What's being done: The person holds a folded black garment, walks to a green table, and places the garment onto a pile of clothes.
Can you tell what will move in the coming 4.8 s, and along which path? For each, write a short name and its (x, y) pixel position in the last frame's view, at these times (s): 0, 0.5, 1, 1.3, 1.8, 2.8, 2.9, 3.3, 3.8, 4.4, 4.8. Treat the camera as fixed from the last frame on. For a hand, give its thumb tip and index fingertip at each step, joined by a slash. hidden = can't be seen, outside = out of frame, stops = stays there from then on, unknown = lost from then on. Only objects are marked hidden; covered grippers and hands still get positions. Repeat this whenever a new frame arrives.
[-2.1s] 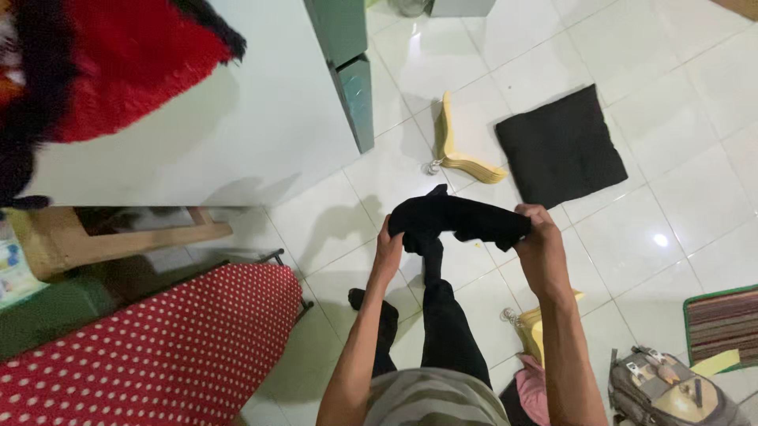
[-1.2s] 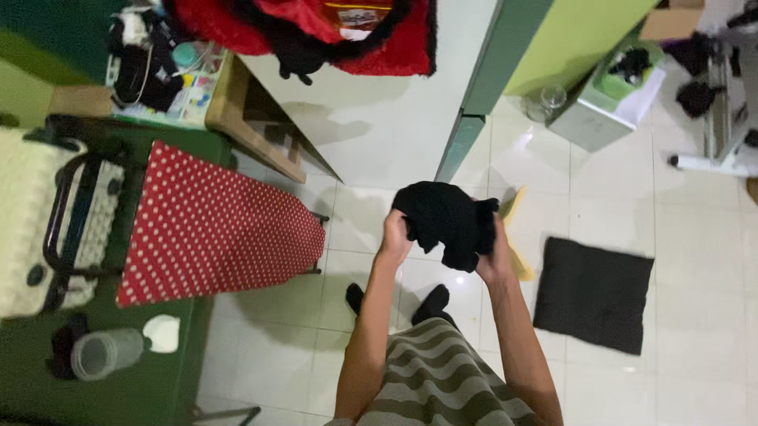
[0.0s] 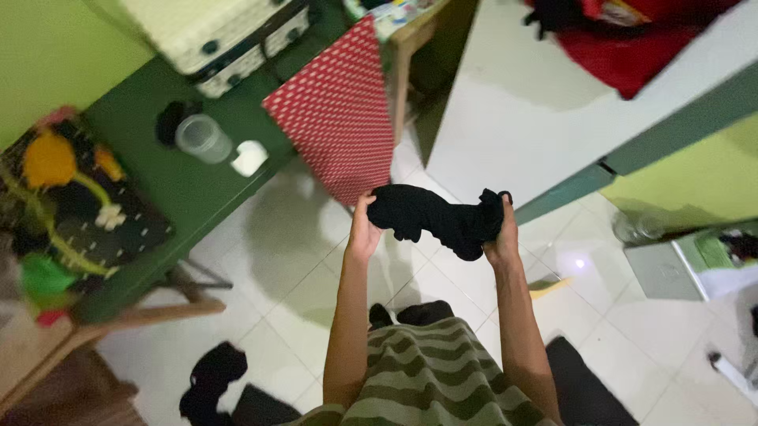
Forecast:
black garment: (438, 219) (375, 223) (336, 226) (326, 228) (309, 249) (333, 364) (340, 379) (377, 391) outside outside outside
left hand: (370, 200)/(378, 188) (300, 220)/(319, 216) (279, 244)/(273, 246) (266, 260)/(256, 256) (252, 303)/(260, 301) (275, 404)/(273, 396) (282, 418)/(278, 408) outside/(310, 422) outside outside/(487, 409) outside
right hand: (508, 199)/(485, 196) (425, 169)/(406, 175) (362, 164)/(348, 173) (338, 159)/(324, 171) (311, 176)/(302, 191) (352, 331)/(354, 325) (359, 343)/(363, 337) (398, 340)/(399, 334) (456, 408)/(448, 395) (604, 402)/(597, 387) outside

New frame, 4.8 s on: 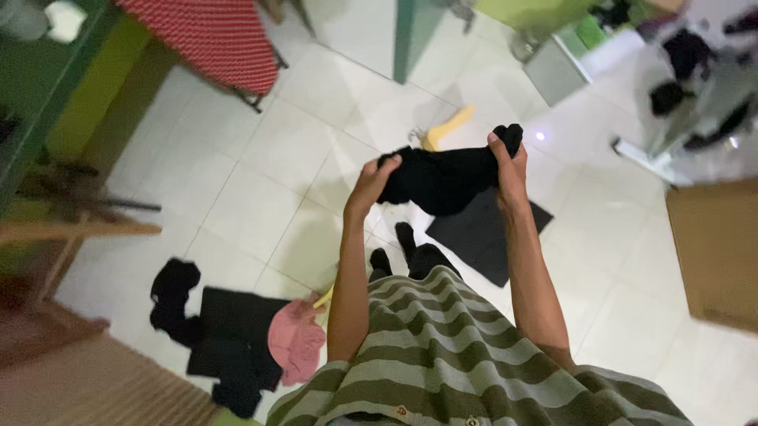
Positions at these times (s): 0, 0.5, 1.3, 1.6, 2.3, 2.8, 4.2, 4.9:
black garment: (444, 178) (532, 210) (738, 311) (743, 369) outside outside outside outside
left hand: (402, 162)/(405, 175) (496, 158)/(497, 164) outside outside outside outside outside outside
right hand: (491, 137)/(492, 140) (599, 211)/(588, 217) (701, 340)/(674, 309) outside outside outside outside outside

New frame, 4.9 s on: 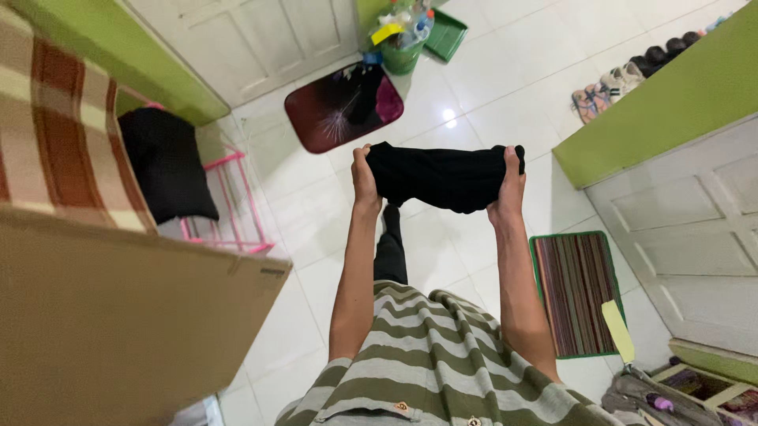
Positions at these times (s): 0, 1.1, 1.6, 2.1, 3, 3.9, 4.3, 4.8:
black garment: (442, 178) (451, 28) outside outside (365, 8) (445, 6) outside outside
left hand: (362, 148)/(378, 153) outside/(394, 12) outside outside (351, 30)/(364, 41) (455, 46)/(466, 52) outside outside
right hand: (511, 152)/(496, 154) outside/(506, 25) outside outside outside outside outside outside

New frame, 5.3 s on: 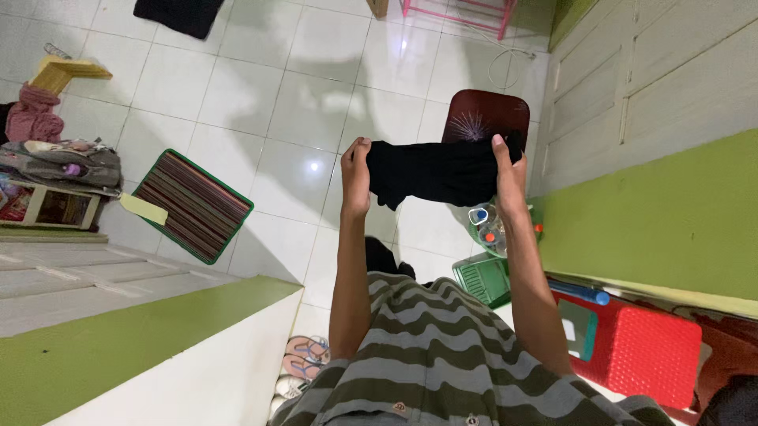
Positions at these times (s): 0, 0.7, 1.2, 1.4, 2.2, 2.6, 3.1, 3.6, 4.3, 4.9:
black garment: (434, 173) (431, 176) (426, 186) (417, 199) (418, 316) (423, 351) (428, 363) (445, 400) outside outside
left hand: (367, 142)/(366, 162) (367, 146)/(375, 156) (359, 165)/(367, 176) (350, 179)/(362, 187) (343, 309)/(358, 314) (345, 336)/(354, 337) (349, 353)/(361, 357) (363, 383)/(374, 386) (399, 420)/(408, 425) outside
right hand: (498, 141)/(492, 140) (493, 137)/(509, 145) (484, 148)/(497, 149) (472, 158)/(485, 155) (477, 279)/(476, 257) (482, 316)/(482, 286) (489, 333)/(482, 305) (511, 372)/(508, 337) (558, 413)/(542, 384) outside

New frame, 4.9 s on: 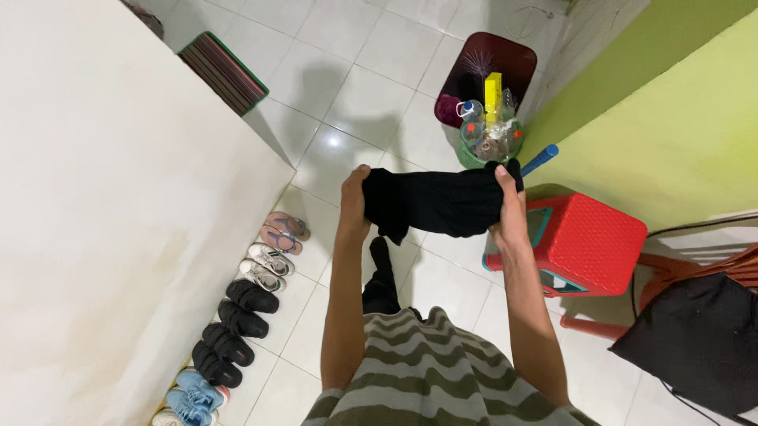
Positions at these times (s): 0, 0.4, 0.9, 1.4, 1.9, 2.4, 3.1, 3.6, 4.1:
black garment: (432, 202) (439, 215) (450, 243) (439, 258) (435, 300) (455, 327) (457, 357) outside outside
left hand: (363, 162)/(369, 174) (370, 181)/(375, 193) (379, 214)/(388, 219) (365, 232)/(376, 239) (361, 279)/(369, 286) (376, 302)/(387, 304) (378, 337)/(390, 338) outside outside
right hand: (501, 169)/(493, 162) (513, 185)/(503, 177) (519, 210)/(509, 199) (507, 223)/(503, 211) (500, 264)/(491, 251) (528, 296)/(519, 267) (530, 326)/(516, 292) outside/(540, 390) outside

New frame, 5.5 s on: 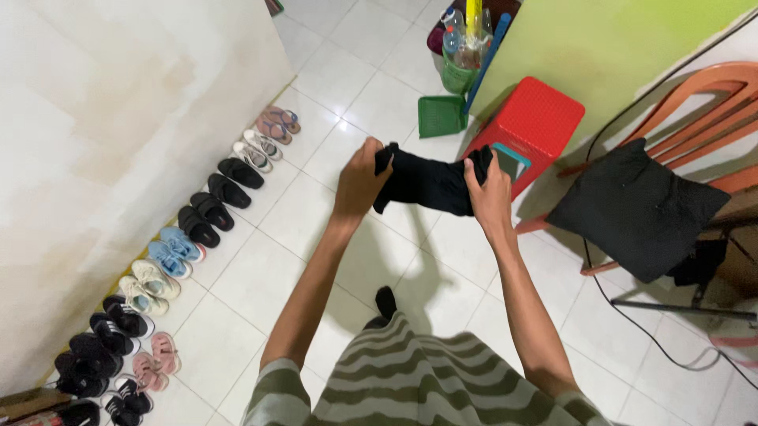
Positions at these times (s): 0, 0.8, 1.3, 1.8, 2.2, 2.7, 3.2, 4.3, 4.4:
black garment: (428, 182) (441, 223) (461, 276) (467, 307) (481, 339) (484, 365) (485, 380) outside outside
left hand: (388, 156)/(377, 153) (403, 199)/(393, 201) (426, 250)/(414, 243) (429, 290)/(416, 287) (442, 327)/(428, 324) (440, 341)/(424, 335) (440, 357)/(425, 352) outside/(473, 422) outside
right hand: (467, 159)/(480, 157) (485, 196)/(497, 196) (502, 251)/(515, 238) (512, 285)/(522, 272) (528, 319)/(535, 303) (532, 339)/(548, 313) (532, 360)/(548, 335) (579, 425)/(587, 396) outside/(579, 410)

